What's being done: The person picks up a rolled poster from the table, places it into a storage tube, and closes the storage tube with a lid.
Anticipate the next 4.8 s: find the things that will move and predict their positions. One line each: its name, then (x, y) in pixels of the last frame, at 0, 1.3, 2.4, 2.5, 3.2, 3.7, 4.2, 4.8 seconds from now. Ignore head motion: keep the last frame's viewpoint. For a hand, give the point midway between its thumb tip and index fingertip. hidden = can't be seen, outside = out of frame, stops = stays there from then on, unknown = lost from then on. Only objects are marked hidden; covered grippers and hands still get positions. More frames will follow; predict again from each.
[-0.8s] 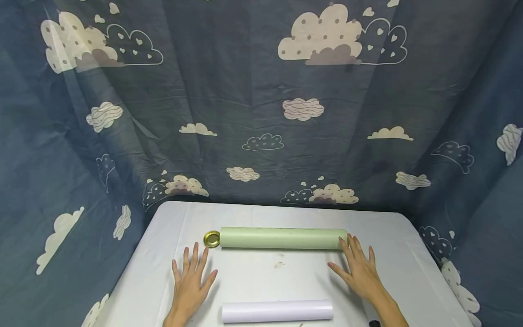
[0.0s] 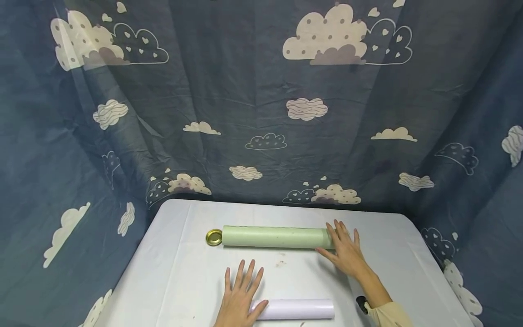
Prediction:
light green storage tube: (285, 238) (287, 237) (308, 241) (317, 245) (338, 265) (332, 264) (329, 265) (325, 269)
rolled white poster: (279, 310) (280, 312) (243, 296) (228, 288) (200, 263) (205, 265) (211, 263) (210, 262)
left hand: (273, 282) (283, 302) (246, 288) (233, 282) (205, 259) (209, 261) (215, 260) (216, 258)
right hand: (328, 234) (308, 231) (330, 243) (338, 246) (358, 267) (352, 265) (351, 266) (347, 268)

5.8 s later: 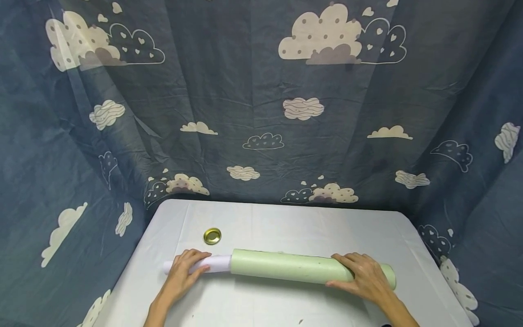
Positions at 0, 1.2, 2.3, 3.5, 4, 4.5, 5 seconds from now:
rolled white poster: (206, 264) (204, 268) (208, 262) (211, 262) (216, 263) (221, 267) hidden
left hand: (218, 259) (232, 263) (209, 245) (203, 250) (216, 254) (226, 258) (234, 260)

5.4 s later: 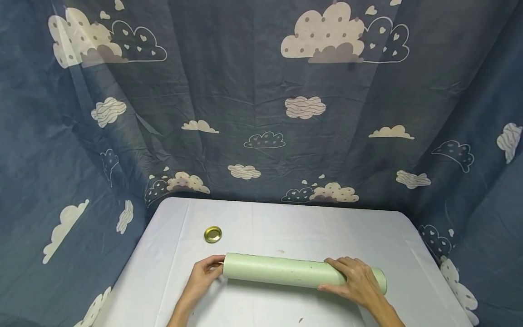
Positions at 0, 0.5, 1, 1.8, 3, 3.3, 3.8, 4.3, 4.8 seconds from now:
round gold lid: (212, 234) (212, 234) (212, 234) (215, 234) (221, 259) (221, 260) (220, 262) (222, 263) hidden
left hand: (235, 259) (212, 254) (219, 240) (227, 233) (229, 250) (230, 251) (231, 254) (233, 254) (229, 261)

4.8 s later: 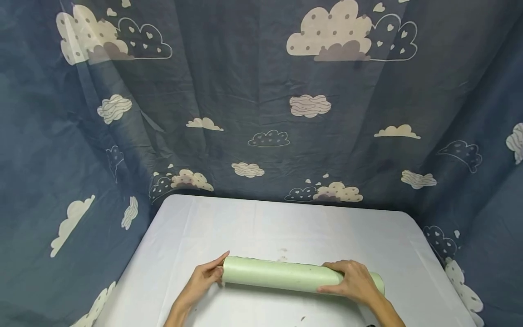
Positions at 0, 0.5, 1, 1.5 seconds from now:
light green storage tube: (302, 277) (291, 280) (282, 279) (280, 263)
left hand: (232, 259) (253, 281) (248, 277) (246, 260)
right hand: (325, 276) (315, 277) (323, 279) (324, 263)

